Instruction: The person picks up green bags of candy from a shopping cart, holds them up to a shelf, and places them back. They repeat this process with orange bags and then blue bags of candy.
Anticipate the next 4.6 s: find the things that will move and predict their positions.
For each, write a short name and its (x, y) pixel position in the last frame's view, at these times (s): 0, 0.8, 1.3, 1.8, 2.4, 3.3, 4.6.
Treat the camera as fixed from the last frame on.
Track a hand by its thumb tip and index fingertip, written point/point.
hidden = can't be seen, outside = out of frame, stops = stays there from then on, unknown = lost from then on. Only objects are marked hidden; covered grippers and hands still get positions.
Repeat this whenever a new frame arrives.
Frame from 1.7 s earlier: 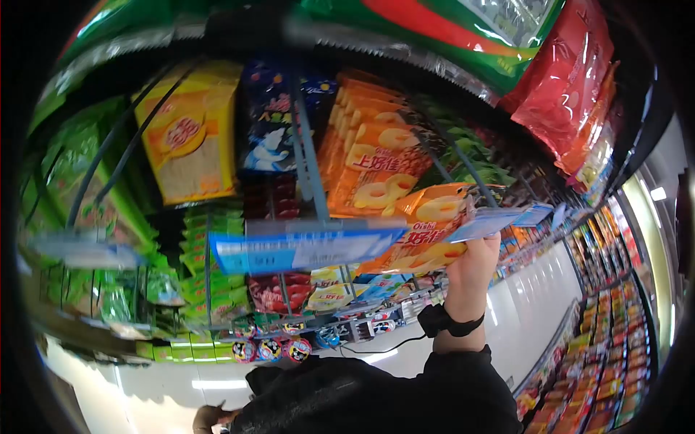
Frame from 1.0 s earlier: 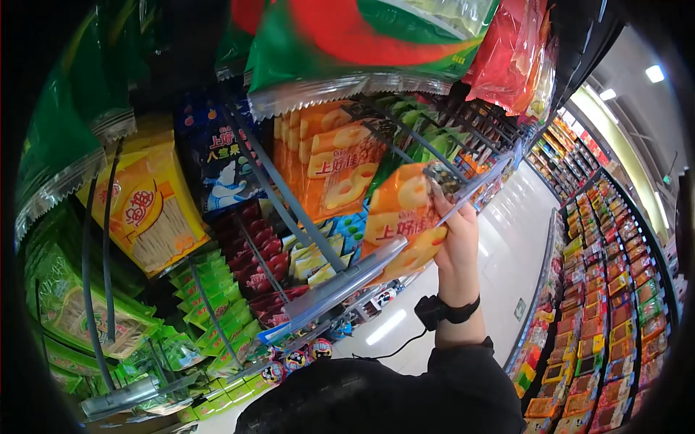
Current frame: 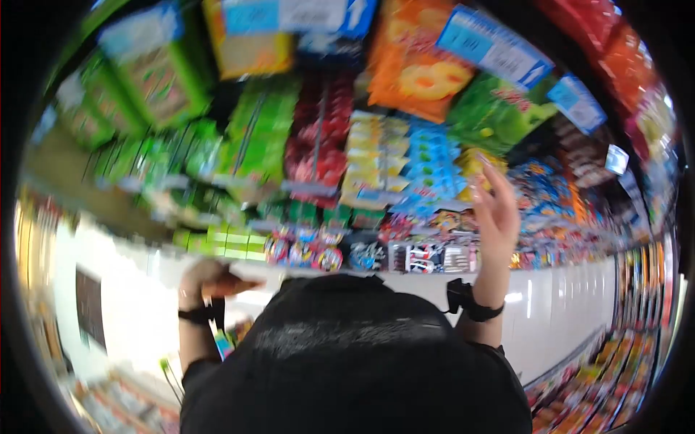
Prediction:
orange pineapple candy bag: (424, 56) (468, 224) (444, 270) (442, 274) (449, 270) (422, 151) (454, 100)
left hand: (236, 280)/(224, 279) (423, 251)/(447, 235) (459, 271)/(456, 256) (449, 292)/(443, 277) (450, 303)/(451, 276) (417, 155)/(419, 128) (428, 46)/(444, 34)
right hand: (473, 197)/(489, 167) (484, 269)/(479, 248) (482, 294)/(464, 282) (450, 300)/(438, 291) (458, 294)/(455, 281) (472, 113)/(465, 97) (502, 71)/(499, 64)

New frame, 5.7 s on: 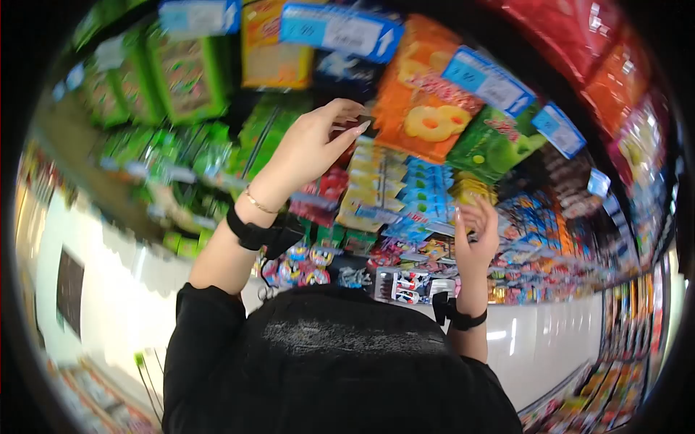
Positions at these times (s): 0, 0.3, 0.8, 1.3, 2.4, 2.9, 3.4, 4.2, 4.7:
orange pineapple candy bag: hidden hidden hidden outside outside (299, 410) (423, 307) (370, 279) (428, 315)
orange pineapple candy bag: hidden hidden hidden hidden outside outside (428, 355) (326, 297) (267, 297)
left hand: (360, 130)/(363, 113) (286, 308)/(283, 297) outside outside outside (313, 423)/(290, 402) (418, 338)/(407, 315) (348, 330)/(348, 295) (258, 313)/(279, 294)
right hand: (462, 215)/(479, 195) (397, 284)/(389, 273) (298, 381)/(286, 376) outside/(259, 432) (308, 423)/(295, 415) (327, 404)/(302, 383) (441, 317)/(431, 281) (410, 266)/(388, 253) (413, 303)/(407, 314)

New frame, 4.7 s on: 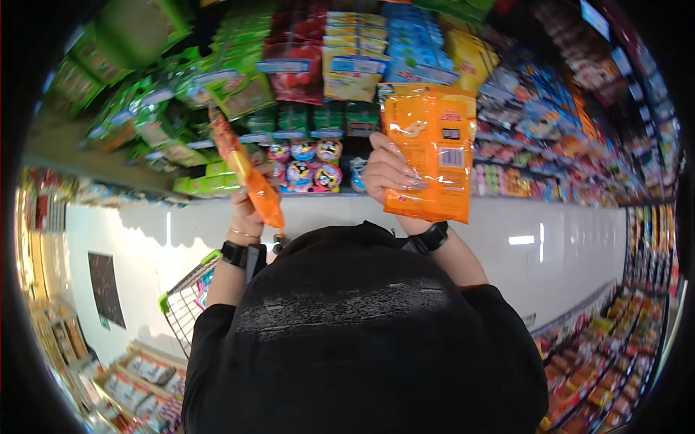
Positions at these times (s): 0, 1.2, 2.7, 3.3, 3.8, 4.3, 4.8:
orange pineapple candy bag: (428, 152) (513, 160) outside outside outside outside outside
orange pineapple candy bag: (245, 168) (380, 144) (242, 119) (214, 103) (205, 97) (203, 105) (206, 105)
left hand: (237, 186)/(259, 163) (364, 134)/(375, 131) (226, 122)/(228, 106) (202, 108)/(207, 92) (193, 105)/(199, 88) (193, 112)/(200, 98) unknown
right hand: (405, 136)/(401, 151) (516, 154)/(496, 154) outside outside outside outside outside

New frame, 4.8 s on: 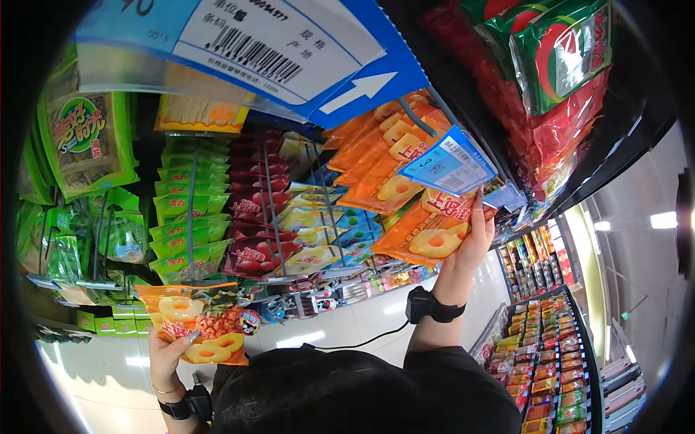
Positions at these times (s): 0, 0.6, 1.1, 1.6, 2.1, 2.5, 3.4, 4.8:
orange pineapple candy bag: (432, 222) (400, 186) (404, 166) (414, 170) stops
orange pineapple candy bag: (195, 325) (194, 322) (210, 328) (353, 276) (418, 206) (409, 196) (413, 196) (404, 185)
right hand: (478, 203)/(477, 195) (447, 162)/(449, 152) (439, 155)/(440, 149) (440, 264)/(443, 228) (484, 194)/(482, 179) (477, 178)/(471, 170) (467, 180)/(464, 172) (450, 163)/(460, 158)

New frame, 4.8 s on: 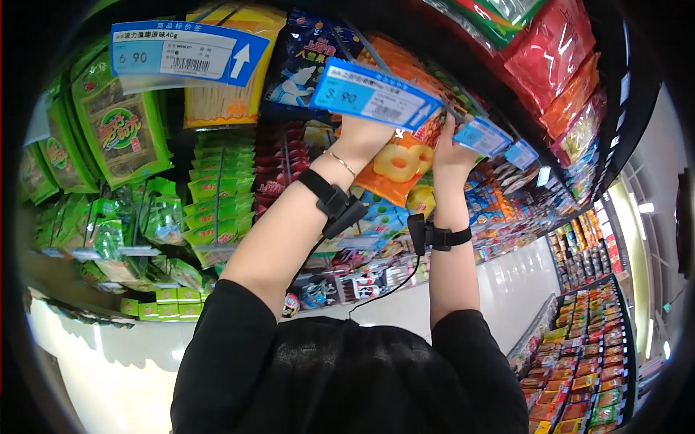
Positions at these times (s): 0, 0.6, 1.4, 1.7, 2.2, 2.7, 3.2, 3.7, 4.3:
orange pineapple candy bag: (404, 150) (395, 132) stops
left hand: (406, 104)/(409, 88) (339, 238)/(336, 222) outside outside outside outside outside outside outside
right hand: (446, 123)/(457, 118) (382, 173)/(395, 138) (376, 238)/(384, 204) (337, 219)/(335, 192) unknown

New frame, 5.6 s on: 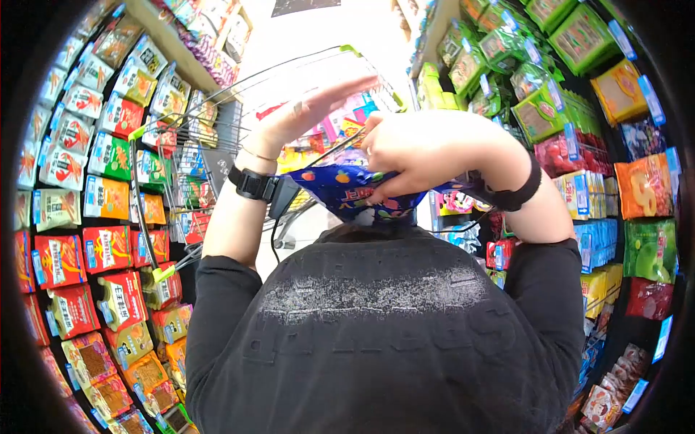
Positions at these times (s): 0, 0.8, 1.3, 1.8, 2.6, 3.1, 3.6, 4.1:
bunch of dark blue candy bags: (358, 192) (395, 188) (356, 174) (329, 163) (339, 192) (374, 190) (414, 213) (428, 227)
dark blue candy bag: hidden (427, 183) (404, 164) (370, 162) (375, 202) (481, 260) (535, 318) (544, 336)
left hand: (295, 107)/(370, 80) (390, 194)/(401, 189) (358, 173)/(372, 168) (328, 179)/(344, 176) (337, 213)/(354, 201) (346, 205)/(362, 206) (397, 232)/(410, 226) (416, 248)/(425, 238)
right hand: (380, 195)/(391, 170) (484, 151)/(446, 161) (414, 180)/(417, 152) (366, 194)/(378, 164) (394, 206)/(395, 210) (473, 255)/(459, 241) (522, 311)/(516, 314) (540, 327)/(531, 331)

